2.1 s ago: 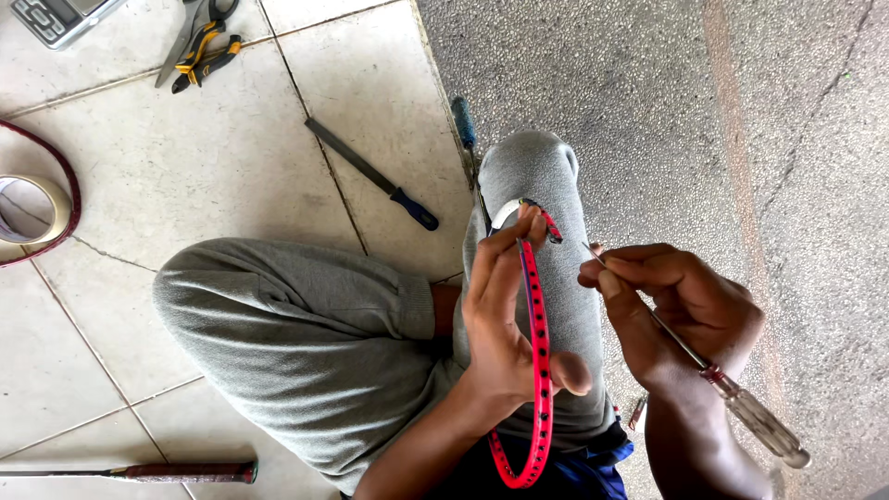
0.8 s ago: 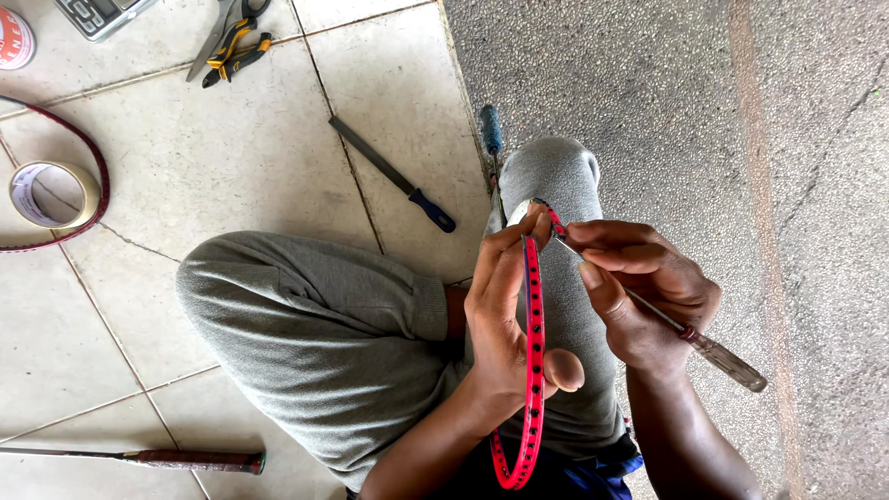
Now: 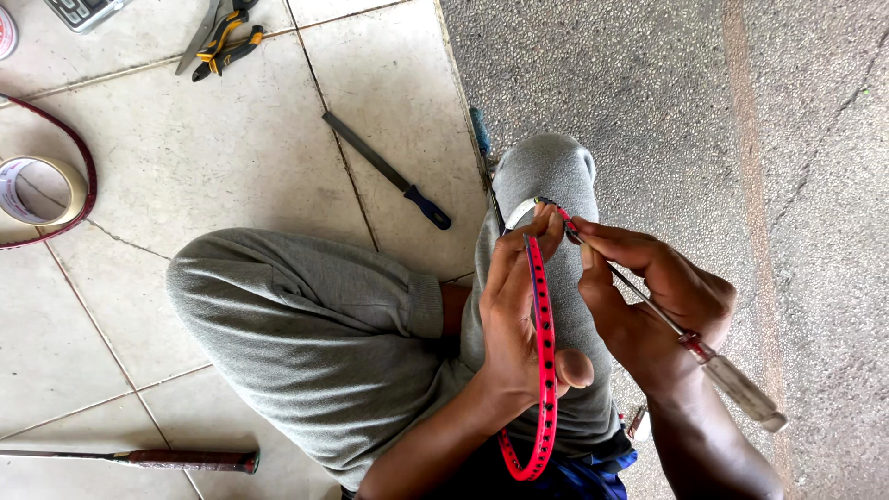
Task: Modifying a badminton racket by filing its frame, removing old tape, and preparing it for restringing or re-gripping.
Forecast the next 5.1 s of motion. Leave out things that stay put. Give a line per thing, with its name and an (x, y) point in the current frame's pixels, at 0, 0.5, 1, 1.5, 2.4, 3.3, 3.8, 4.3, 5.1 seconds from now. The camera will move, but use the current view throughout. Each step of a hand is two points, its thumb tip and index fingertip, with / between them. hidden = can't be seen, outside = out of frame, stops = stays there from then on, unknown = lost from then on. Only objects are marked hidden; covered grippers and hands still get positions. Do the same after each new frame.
red and navy badminton racket: (545, 326) (564, 334) (560, 335) (556, 333) (558, 333) (557, 331) (558, 331) (547, 330) (549, 327)
clear-handled screwdriver: (681, 333) (649, 333) (766, 347) (739, 287) (703, 318) (716, 329) (718, 299) (709, 215) (710, 282)
left hand: (575, 378)/(557, 220) (597, 380)/(572, 224) (597, 374)/(563, 220) (590, 381)/(561, 221) (596, 388)/(561, 226) (594, 388)/(554, 222) (592, 382)/(556, 223) (580, 380)/(548, 223) (586, 376)/(547, 222)
right hand: (585, 243)/(594, 241) (591, 247)/(596, 252) (660, 274)/(651, 264) (646, 255)/(635, 249) (616, 251)/(605, 249) (628, 275)/(624, 260) (623, 248)/(607, 247) (633, 225)/(613, 227) (617, 242)/(602, 241)

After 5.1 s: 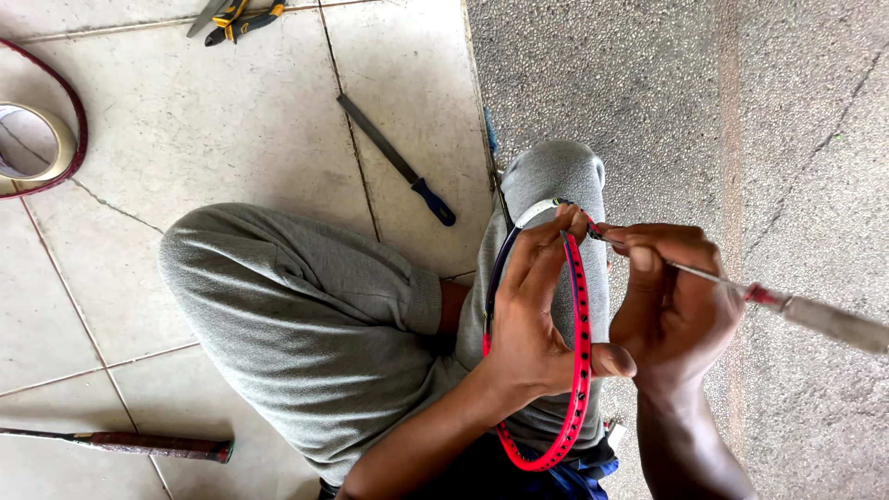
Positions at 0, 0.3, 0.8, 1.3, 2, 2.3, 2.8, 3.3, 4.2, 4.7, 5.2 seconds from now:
red and navy badminton racket: (582, 322) (577, 323) (588, 326) (557, 312) (564, 313) (563, 313) (564, 314) (564, 316) (559, 309) (582, 318) (586, 319)
clear-handled screwdriver: (742, 289) (751, 243) (752, 263) (743, 325) (704, 326) (705, 309) (677, 205) (641, 213) (727, 220) (751, 314) (731, 321)
left hand: (624, 371)/(582, 220) (615, 368)/(578, 217) (630, 382)/(587, 227) (592, 348)/(558, 211) (602, 355)/(562, 210) (600, 352)/(562, 210) (600, 357)/(566, 213) (596, 358)/(567, 218) (599, 342)/(560, 206) (627, 363)/(573, 214) (629, 368)/(575, 215)
right hand: (651, 245)/(634, 243) (659, 228)/(640, 231) (679, 241)/(657, 243) (671, 270)/(660, 267) (624, 287)/(628, 263) (603, 334)/(624, 250) (612, 229)/(597, 230) (575, 242)/(576, 240) (669, 247)/(623, 247) (676, 266)/(665, 262) (658, 270)/(646, 259)

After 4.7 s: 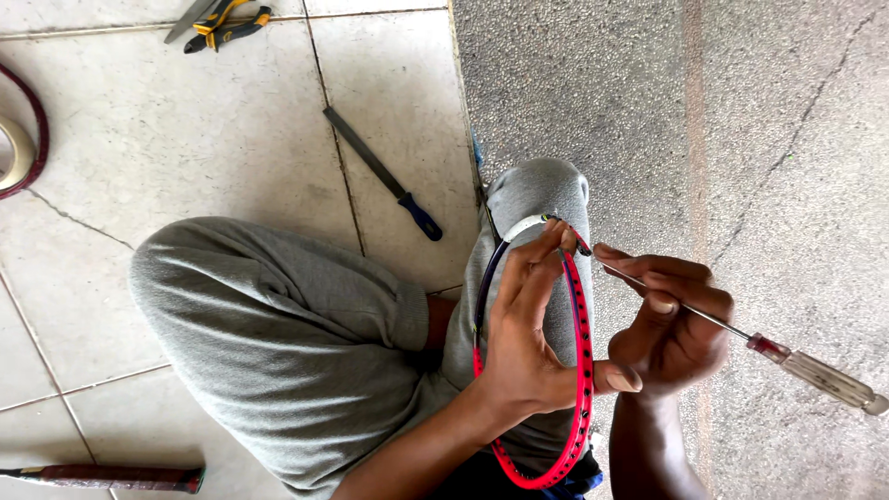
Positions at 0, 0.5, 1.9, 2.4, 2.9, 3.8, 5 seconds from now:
red and navy badminton racket: (583, 340) (587, 342) (586, 348) (591, 348) (581, 346) (575, 342) (566, 337)
clear-handled screwdriver: (745, 336) (727, 343) (720, 353) (698, 350) (684, 357) (676, 347) (692, 340)
left hand: (631, 387)/(571, 235) (633, 392)/(573, 236) (631, 392)/(574, 239) (632, 394)/(579, 244) (630, 394)/(574, 248) (625, 390)/(575, 243) (610, 373)/(564, 235)
right hand: (672, 288)/(660, 283) (655, 293)/(643, 281) (658, 294)/(641, 287) (641, 290)/(625, 285) (634, 358)/(620, 288) (621, 344)/(610, 280) (646, 295)/(628, 283)

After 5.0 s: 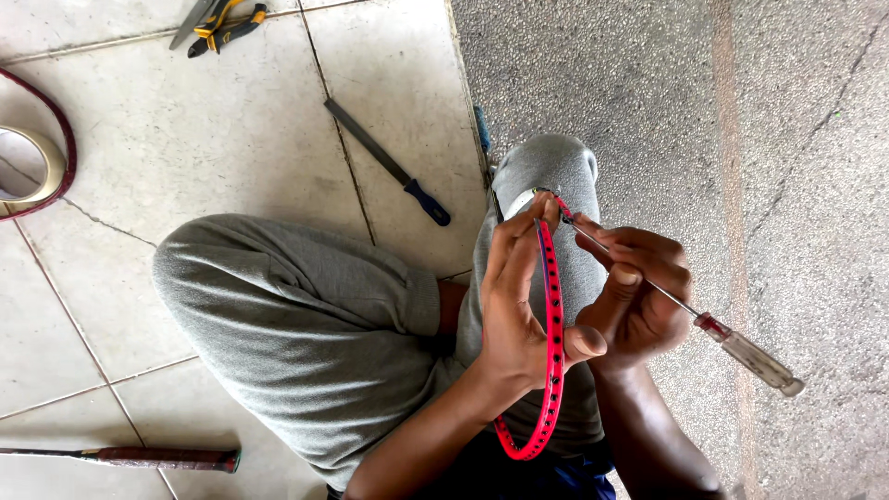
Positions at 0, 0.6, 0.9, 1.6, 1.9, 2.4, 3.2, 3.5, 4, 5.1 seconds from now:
red and navy badminton racket: (554, 312) (552, 314) (557, 313) (554, 313) (562, 314) stops
clear-handled screwdriver: (689, 310) (686, 299) (657, 318) (660, 317) (651, 305) (679, 324) (656, 293) (731, 338) (669, 317) (673, 307)
left hand: (594, 346)/(553, 209) (593, 354)/(549, 209) (597, 355)/(557, 210) (593, 353)/(553, 211) (603, 351)/(560, 212) (618, 360)/(564, 217) (612, 357)/(561, 216) (610, 360)/(556, 211) (626, 365)/(567, 217) (616, 356)/(563, 219)
right hand: (640, 265)/(623, 255) (629, 259)/(610, 246) (606, 265)/(595, 245) (609, 262)/(595, 245) (602, 244)/(591, 237) (617, 334)/(615, 253) (591, 286)/(594, 232) (653, 290)/(655, 266) (608, 322)/(606, 243) (604, 294)/(604, 239)

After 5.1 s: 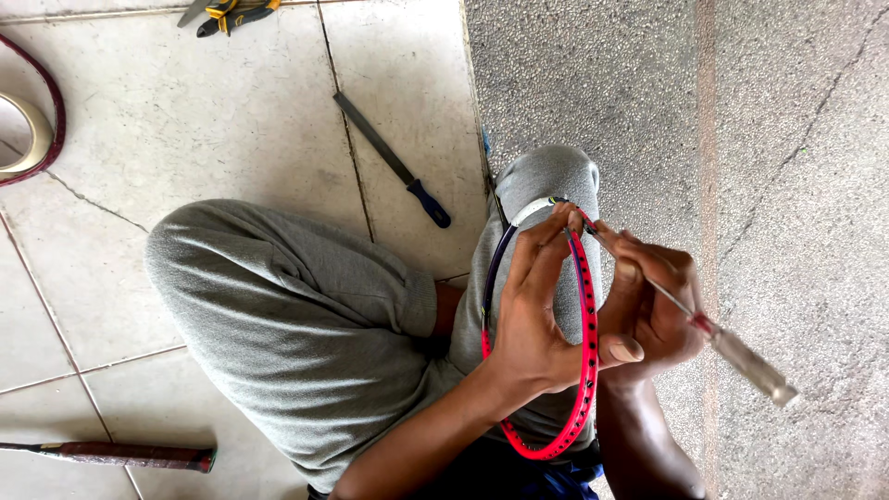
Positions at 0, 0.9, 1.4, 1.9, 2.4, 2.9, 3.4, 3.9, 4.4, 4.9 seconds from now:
clear-handled screwdriver: (690, 315) (687, 321) (729, 226) (715, 323) (711, 331) (703, 313) (709, 319) (686, 313) (689, 334) (667, 327)
left hand: (639, 359)/(584, 226) (643, 364)/(584, 223) (631, 360)/(584, 224) (628, 368)/(579, 229) (636, 365)/(583, 232) (628, 366)/(577, 219) (631, 361)/(577, 226) (635, 361)/(580, 225) (627, 353)/(575, 225) (621, 354)/(572, 223)
right hand: (627, 299)/(621, 247) (619, 303)/(619, 249) (686, 236)/(659, 244) (644, 307)/(637, 259) (627, 341)/(631, 265) (646, 262)/(628, 258) (639, 296)/(627, 253) (618, 323)/(615, 245) (624, 339)/(626, 262) (611, 336)/(611, 260)

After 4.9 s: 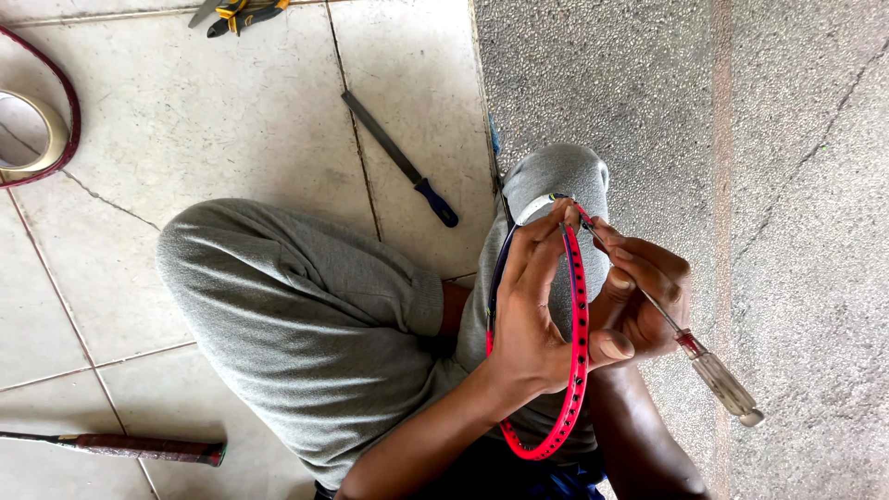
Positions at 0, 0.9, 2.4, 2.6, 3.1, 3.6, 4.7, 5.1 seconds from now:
clear-handled screwdriver: (678, 329) (655, 302) (671, 323) (673, 316) (652, 322) (674, 337) (690, 350) (661, 316)
right hand: (620, 337)/(621, 260) (595, 241)/(598, 233) (767, 417)/(655, 359) (769, 402)/(654, 354) (748, 425)/(633, 363) (807, 465)/(667, 388) (838, 490)/(692, 411) (782, 419)/(658, 363)

